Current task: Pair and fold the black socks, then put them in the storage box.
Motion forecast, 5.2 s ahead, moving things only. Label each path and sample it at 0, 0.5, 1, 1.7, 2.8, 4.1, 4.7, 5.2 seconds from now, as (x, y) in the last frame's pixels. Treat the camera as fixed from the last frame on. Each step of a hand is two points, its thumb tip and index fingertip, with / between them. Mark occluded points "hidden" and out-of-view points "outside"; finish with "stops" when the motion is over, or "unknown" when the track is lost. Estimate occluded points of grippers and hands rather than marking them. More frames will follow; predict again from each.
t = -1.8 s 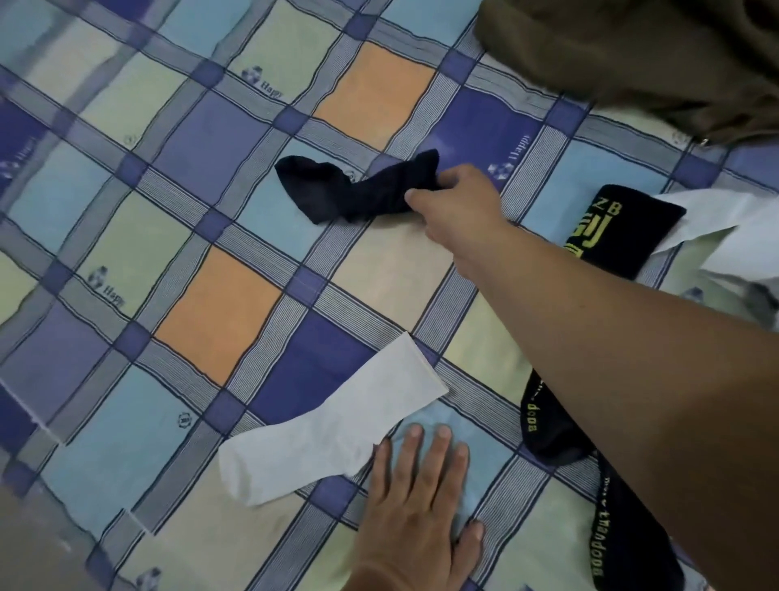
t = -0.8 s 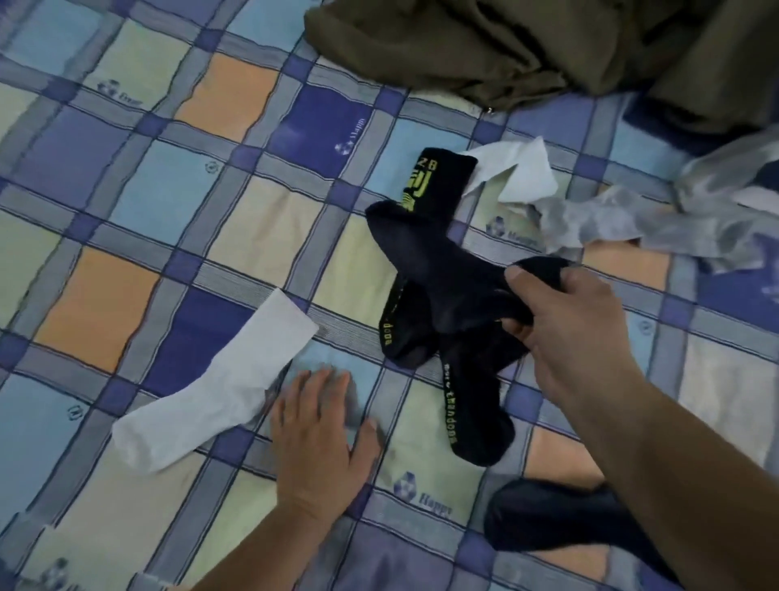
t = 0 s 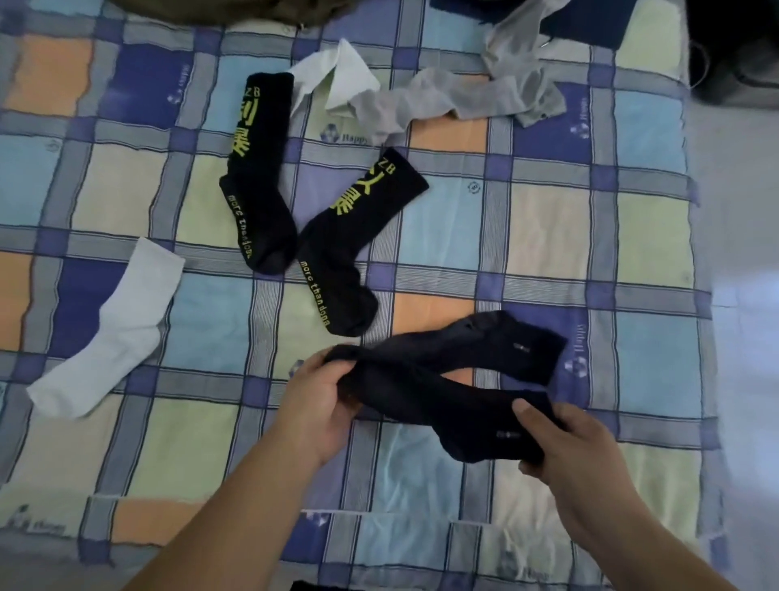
plain black sock: (448, 412) (462, 346) (479, 312) (477, 350) (469, 346) (454, 348) (535, 344) (510, 325)
plain black sock: (475, 344) (475, 344) (475, 344) (475, 344) (467, 356) (452, 356) (533, 350) (508, 328)
left hand: (357, 362)/(362, 346) (371, 331)/(388, 317) (359, 330)/(383, 309) (384, 355)/(385, 343) (441, 378)/(418, 327) (382, 358)/(381, 357) (558, 315)/(540, 337) (532, 334)/(547, 333)
right hand: (517, 403)/(516, 422) (548, 335)/(544, 325) (584, 320)/(572, 317) (550, 354)/(555, 340) (503, 369)/(531, 322) (503, 337)/(499, 328) (544, 336)/(513, 322) (540, 330)/(503, 323)

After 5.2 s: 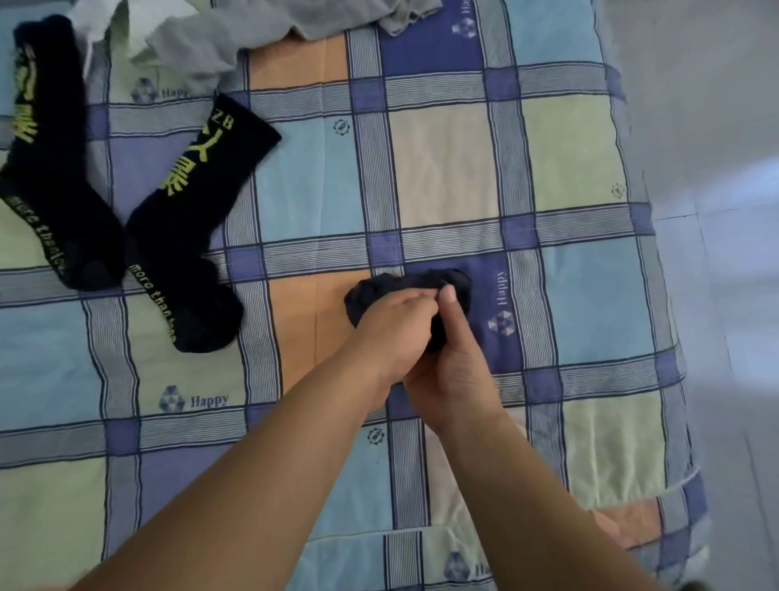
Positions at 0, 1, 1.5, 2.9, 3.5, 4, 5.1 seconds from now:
plain black sock: (408, 292) outside outside hidden hidden hidden hidden
plain black sock: (411, 295) outside outside hidden hidden hidden hidden
left hand: (433, 298)/(455, 292) outside unknown
right hand: (438, 291)/(406, 289) outside outside unknown

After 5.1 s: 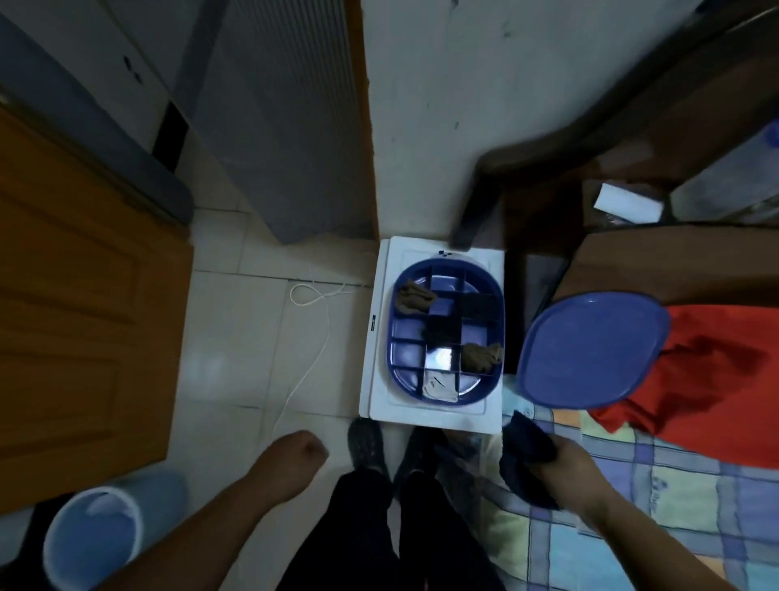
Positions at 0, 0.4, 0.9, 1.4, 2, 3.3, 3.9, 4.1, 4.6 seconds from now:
plain black sock: (523, 458) (426, 349) (402, 347) (405, 345) (407, 344) (403, 346) (405, 346) stops
plain black sock: (523, 462) (425, 352) (402, 349) (404, 348) (408, 345) (403, 346) (405, 346) stops
left hand: (324, 447)/(323, 457) (376, 341)/(379, 345) (385, 338)/(393, 332) (385, 337)/(394, 332) (385, 337)/(393, 328) (386, 337)/(389, 325) (386, 338)/(396, 331) (387, 336)/(398, 332) (351, 430)/(348, 435)
right hand: (526, 462)/(526, 469) (426, 354)/(423, 346) (411, 354)/(409, 337) (411, 350)/(425, 331) (402, 381)/(397, 362) (403, 372)/(394, 347) (399, 386)/(395, 347) (399, 376)/(396, 347) (447, 474)/(451, 472)

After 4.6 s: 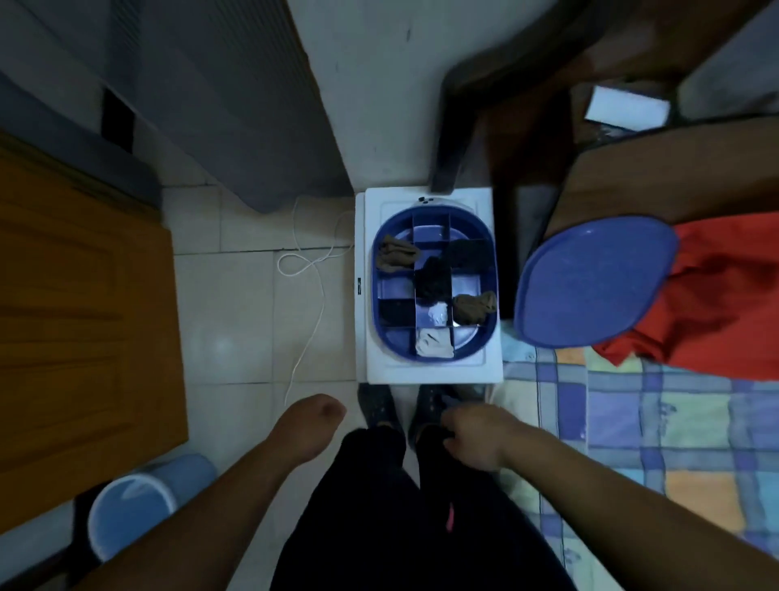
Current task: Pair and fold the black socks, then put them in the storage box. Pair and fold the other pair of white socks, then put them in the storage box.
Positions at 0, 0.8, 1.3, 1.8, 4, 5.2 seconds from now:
left hand: (340, 406)/(340, 409) (276, 413)/(265, 421) (451, 564)/(429, 554) outside outside outside
right hand: (445, 438)/(449, 435) outside outside outside outside outside

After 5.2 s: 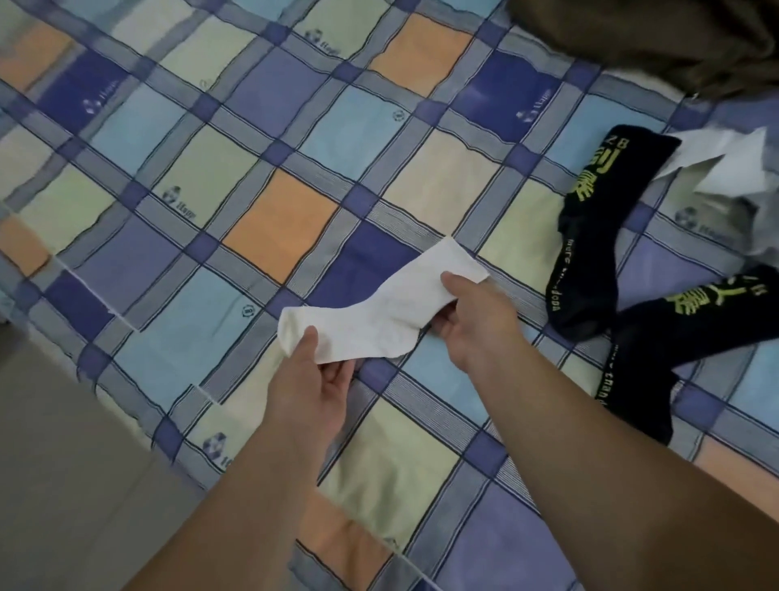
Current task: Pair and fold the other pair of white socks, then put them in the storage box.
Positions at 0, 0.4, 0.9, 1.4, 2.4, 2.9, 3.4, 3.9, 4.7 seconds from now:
white sock: (383, 317) (549, 359) (749, 575) (687, 546) stops
white sock: (724, 156) (724, 156) (724, 156) (724, 156) (712, 155) (695, 157) outside outside outside
left hand: (321, 328)/(327, 328) (474, 341)/(472, 330) (705, 519)/(715, 517) (714, 389)/(709, 384) (661, 189)/(645, 141) (650, 161)/(643, 158) (741, 116)/(753, 115) (767, 481)/outside (722, 493)/(711, 470)
right hand: (436, 279)/(442, 274) (677, 377)/(690, 368) outside outside (714, 221)/(771, 168) (727, 190)/(721, 181) outside outside outside

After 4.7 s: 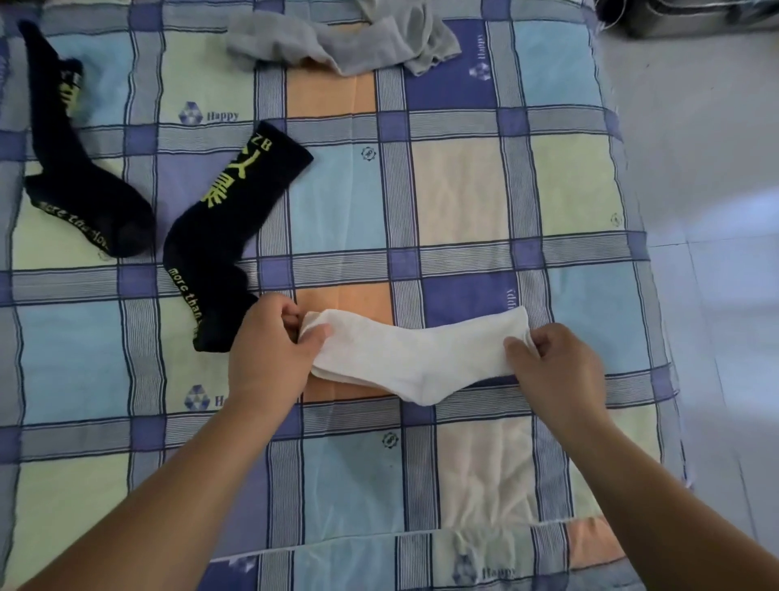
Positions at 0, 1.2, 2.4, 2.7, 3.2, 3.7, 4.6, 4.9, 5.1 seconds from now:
white sock: (420, 372) (424, 368) (518, 321) (514, 323) (504, 418) outside hidden hidden hidden
white sock: (420, 356) (422, 356) (518, 315) (512, 319) (502, 407) outside hidden hidden hidden
left hand: (325, 325)/(301, 316) (321, 351)/(321, 350) (539, 320)/(517, 309) (509, 329)/(523, 320) (336, 556)/(336, 497) unknown
right hand: (513, 339)/(530, 357) (538, 391)/(527, 384) (573, 331)/(495, 313) (500, 326)/(481, 325) (506, 391)/(505, 387) outside unknown

